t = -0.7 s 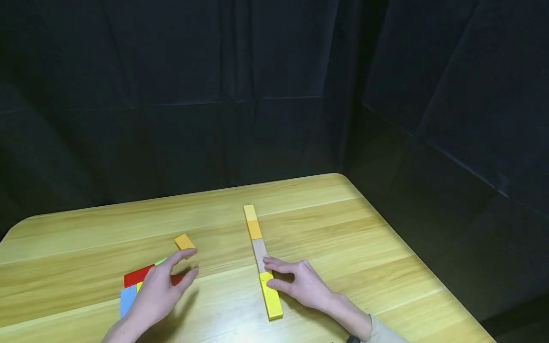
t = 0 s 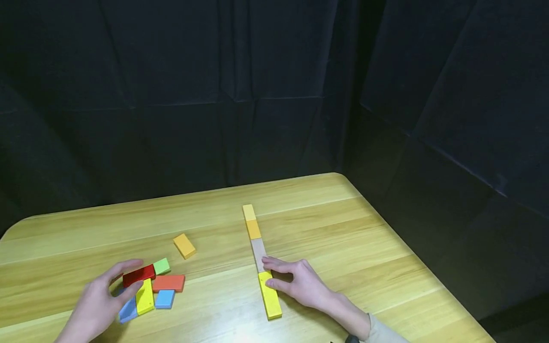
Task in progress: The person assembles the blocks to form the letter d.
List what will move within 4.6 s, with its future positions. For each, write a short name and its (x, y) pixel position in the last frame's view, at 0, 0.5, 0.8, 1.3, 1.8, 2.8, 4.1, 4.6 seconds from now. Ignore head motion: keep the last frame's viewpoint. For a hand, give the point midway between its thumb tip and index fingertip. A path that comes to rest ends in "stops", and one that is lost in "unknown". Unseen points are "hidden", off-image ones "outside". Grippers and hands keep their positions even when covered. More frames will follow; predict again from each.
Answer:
dark red block: (139, 274) (139, 274) (138, 274) (134, 274) (131, 274) (128, 274) (173, 257) (202, 253)
left hand: (161, 268) (148, 269) (147, 270) (143, 272) (139, 271) (136, 272) (181, 256) (209, 250)

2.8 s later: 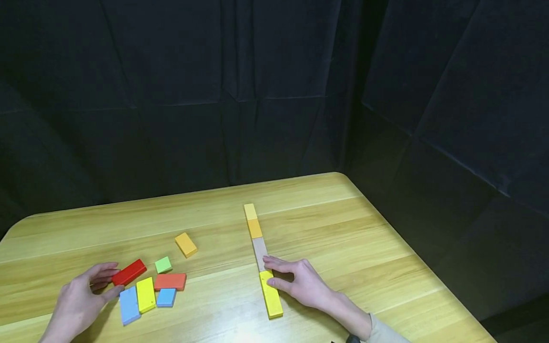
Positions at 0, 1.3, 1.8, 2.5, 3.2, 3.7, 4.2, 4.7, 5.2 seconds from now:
dark red block: (130, 272) (175, 256) (203, 252) (228, 250) (235, 246) stops
left hand: (138, 271) (183, 254) (210, 249) (236, 247) (243, 243) stops

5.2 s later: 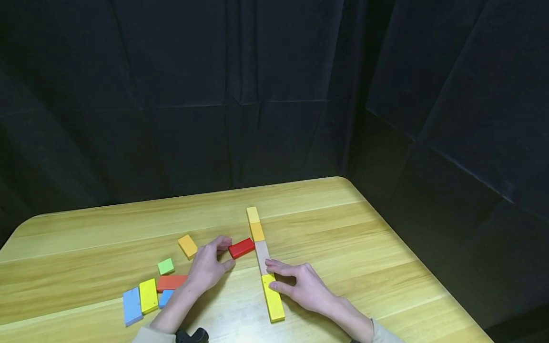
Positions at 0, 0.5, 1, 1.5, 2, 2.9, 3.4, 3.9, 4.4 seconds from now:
long light blue block: (132, 307) (132, 307) (132, 307) (132, 307) (131, 301) (123, 301) (124, 290) (143, 287) (174, 276)
left hand: (246, 247) (234, 257) (200, 269) (168, 279) (161, 291) (150, 290) (148, 281) (167, 283) (197, 272)

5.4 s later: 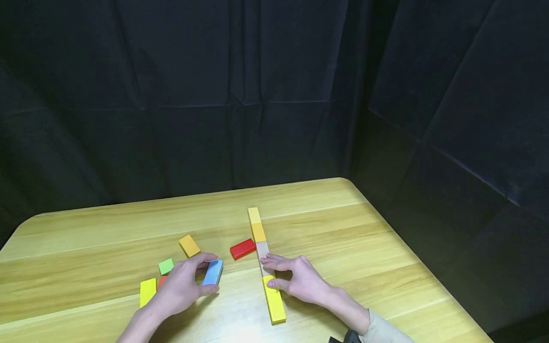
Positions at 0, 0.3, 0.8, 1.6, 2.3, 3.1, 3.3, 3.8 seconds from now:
long light blue block: (213, 273) (220, 270) (221, 266) stops
left hand: (233, 269) (239, 266) (237, 263) (237, 262) (238, 261) (237, 261) (235, 260) (211, 248)

